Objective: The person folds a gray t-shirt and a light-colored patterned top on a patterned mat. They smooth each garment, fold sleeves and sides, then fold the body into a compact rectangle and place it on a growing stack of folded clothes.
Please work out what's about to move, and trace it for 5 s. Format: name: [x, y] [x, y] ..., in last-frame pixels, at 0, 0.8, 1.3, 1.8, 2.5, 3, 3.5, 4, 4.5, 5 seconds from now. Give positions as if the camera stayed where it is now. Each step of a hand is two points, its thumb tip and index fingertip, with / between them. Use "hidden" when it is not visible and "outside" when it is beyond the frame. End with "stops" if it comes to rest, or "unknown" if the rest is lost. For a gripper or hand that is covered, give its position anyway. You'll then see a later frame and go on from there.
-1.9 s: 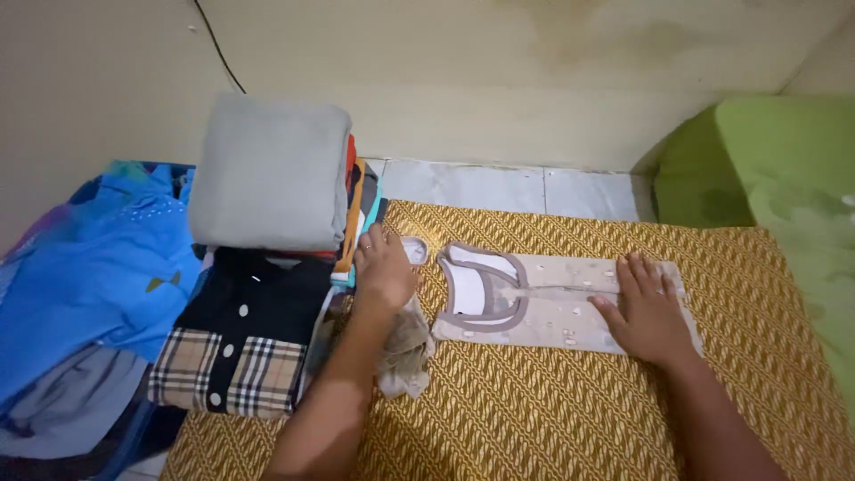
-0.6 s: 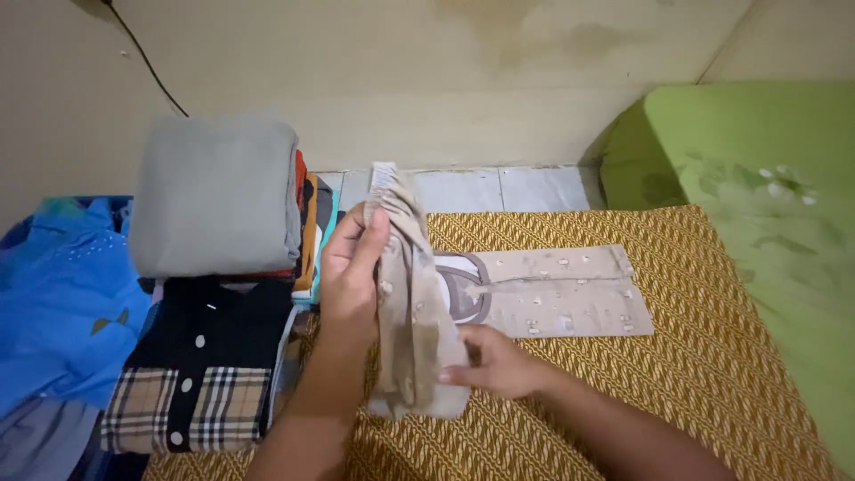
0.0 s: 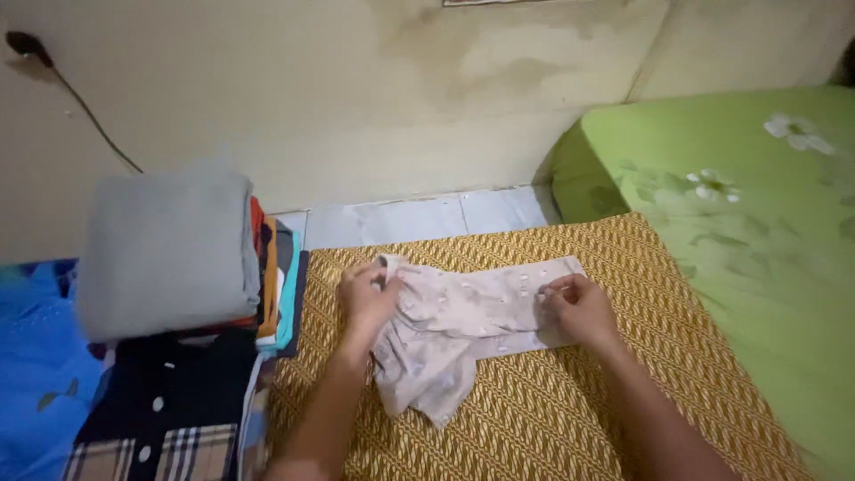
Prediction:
beige patterned shorts: [444, 321] [451, 317] [449, 310] [454, 298] [455, 338] [451, 323] [481, 313] [498, 350] [491, 354] [490, 361]
left hand: [401, 286]/[391, 286] [391, 258]/[380, 263] [387, 263]/[376, 248] [391, 279]/[370, 238] [473, 359]/[475, 318] [416, 294]/[417, 259] [435, 330]/[445, 297] [446, 323]/[418, 276] [433, 317]/[410, 284] [431, 322]/[409, 294]
right hand: [548, 298]/[552, 289] [536, 297]/[538, 293] [555, 277]/[562, 267] [557, 288]/[604, 221] [491, 306]/[475, 304] [530, 290]/[525, 285] [626, 280]/[627, 260] [605, 260]/[612, 242] [546, 276]/[555, 267] [560, 279]/[566, 265]

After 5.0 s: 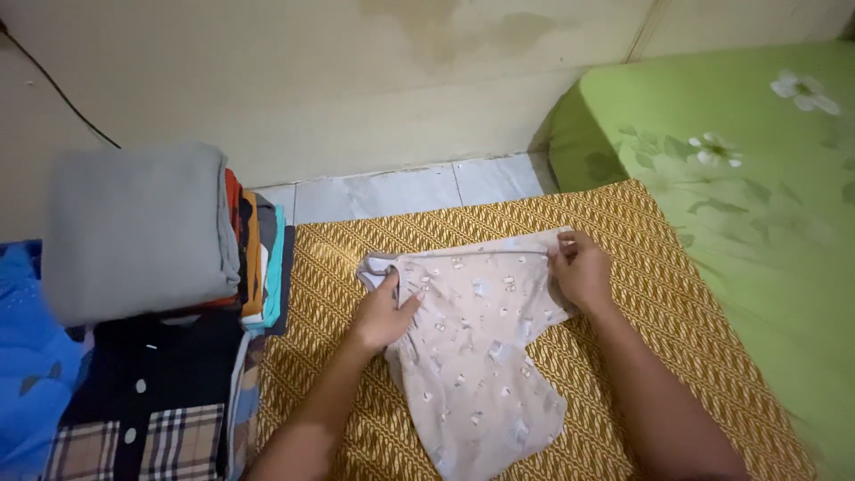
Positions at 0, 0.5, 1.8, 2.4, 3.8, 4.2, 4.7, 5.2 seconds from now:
left hand: [419, 301]/[397, 272] [408, 294]/[396, 281] [404, 319]/[390, 315] [399, 282]/[390, 276] [395, 267]/[386, 278] [398, 273]/[382, 262] [472, 328]/[439, 283] [445, 336]/[428, 289]
right hand: [551, 254]/[558, 240] [554, 263]/[559, 251] [576, 323]/[578, 323] [537, 263]/[547, 260] [547, 234]/[562, 249] [541, 242]/[562, 238] [480, 315]/[482, 268] [514, 293]/[526, 253]

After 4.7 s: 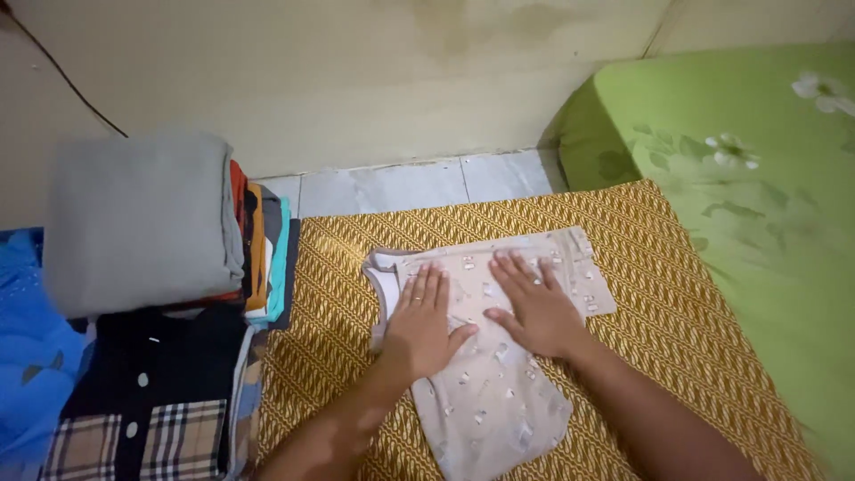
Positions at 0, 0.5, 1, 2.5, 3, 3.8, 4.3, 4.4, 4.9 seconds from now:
beige patterned shorts: [486, 339] [486, 339] [486, 339] [498, 292] [491, 286] [496, 279] stops
left hand: [478, 325]/[445, 278] [450, 332]/[434, 284] [405, 378]/[471, 354] [426, 281]/[424, 274] [412, 282]/[404, 263] [496, 344]/[511, 324] [518, 337]/[513, 331] [518, 323]/[510, 324] [503, 295]/[496, 287]
right hand: [486, 312]/[489, 264] [521, 291]/[534, 250] [493, 322]/[484, 277] [560, 270]/[570, 242] [564, 267]/[566, 232] [516, 316]/[509, 293] [537, 360]/[517, 307] [537, 359]/[513, 310] [557, 298]/[552, 258]

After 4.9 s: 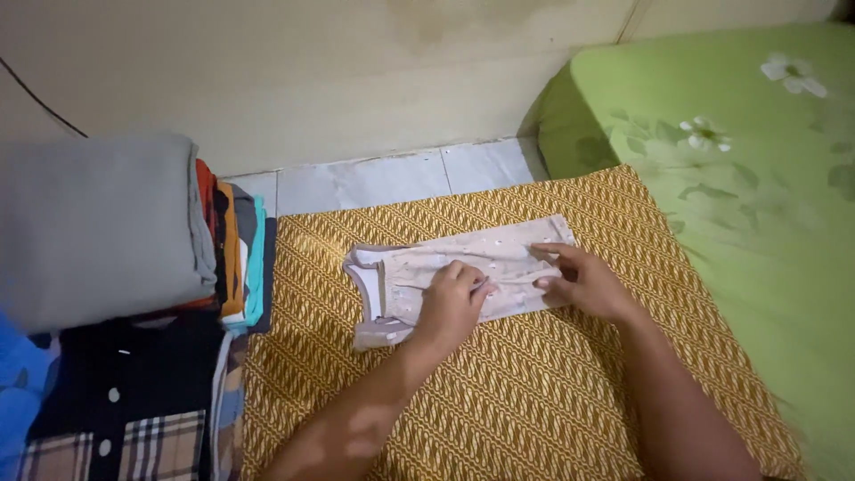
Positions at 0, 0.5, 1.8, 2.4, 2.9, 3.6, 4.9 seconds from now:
beige patterned sleeveless top with gray trim: [371, 294] [371, 294] [371, 294] [371, 294] [384, 329] [413, 289] [544, 259]
left hand: [489, 289]/[483, 281] [488, 293]/[479, 257] [423, 271]/[396, 246] [372, 264]/[356, 263] [371, 269]/[357, 270] [414, 268]/[390, 249] [556, 280]/[523, 244]
right hand: [543, 289]/[537, 249] [527, 245]/[535, 236] [499, 264]/[525, 232] [405, 305]/[427, 256] [404, 304]/[428, 257] [432, 274]/[432, 245] [559, 247]/[561, 247]

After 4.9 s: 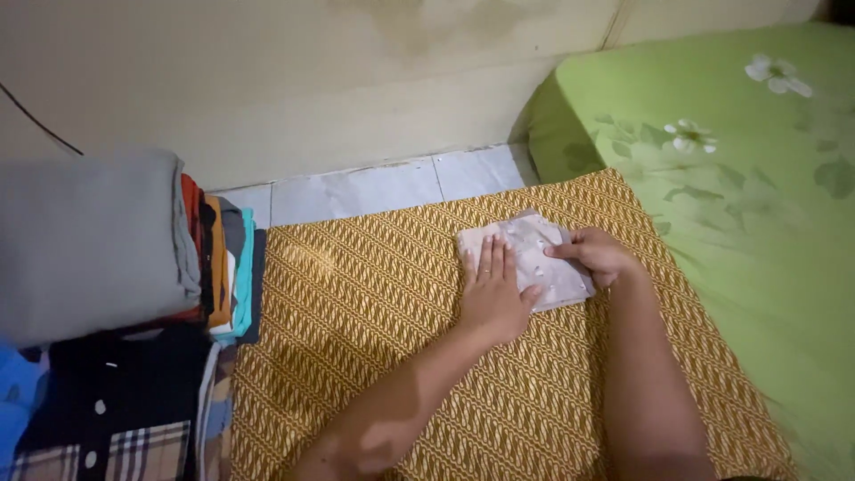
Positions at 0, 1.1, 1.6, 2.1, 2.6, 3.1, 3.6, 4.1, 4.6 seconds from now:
beige patterned sleeveless top with gray trim: [529, 263] [445, 321] [405, 303] [408, 302] [400, 295] [409, 297] [398, 304] stops
left hand: [540, 283]/[508, 249] [436, 317]/[433, 283] [364, 283]/[343, 267] [372, 263]/[367, 258] [354, 247]/[351, 250] [358, 266]/[344, 257] [394, 278]/[378, 245] [380, 300]/[361, 265] [375, 297]/[351, 276]
right hand: [546, 251]/[548, 251] [474, 277]/[473, 246] [448, 250]/[455, 232] [428, 242]/[431, 233] [423, 230]/[429, 226] [424, 242]/[430, 233] [412, 251]/[405, 241] [393, 288]/[385, 261] [428, 270]/[428, 253]

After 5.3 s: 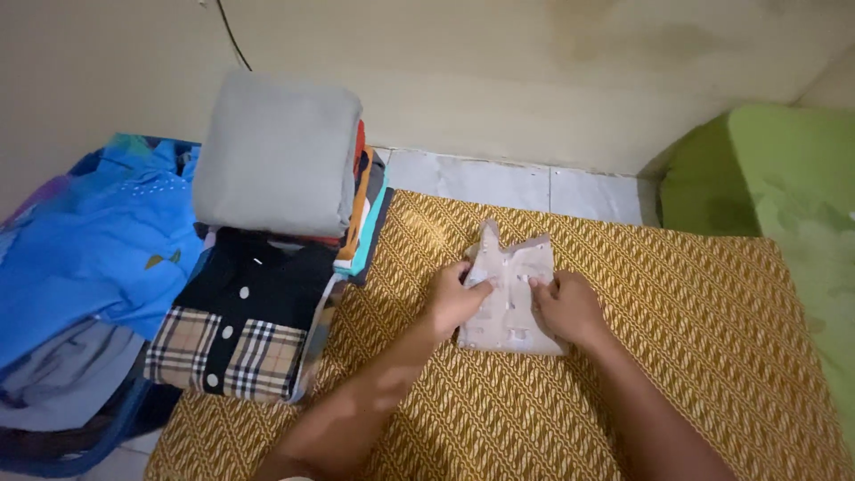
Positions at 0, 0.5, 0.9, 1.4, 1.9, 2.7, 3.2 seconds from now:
beige patterned sleeveless top with gray trim: [512, 295] [482, 301] [355, 322] [205, 321] [224, 313] [231, 322] [231, 322]
left hand: [494, 285]/[482, 276] [462, 279]/[455, 268] [330, 280]/[334, 240] [172, 280]/[173, 232] [191, 289]/[172, 238] [274, 291]/[248, 253] [192, 277]/[175, 239]
right hand: [535, 286]/[548, 297] [516, 279]/[527, 269] [419, 306]/[414, 252] [270, 324]/[263, 242] [277, 323]/[280, 243] [271, 355]/[258, 281] [280, 351]/[268, 280]

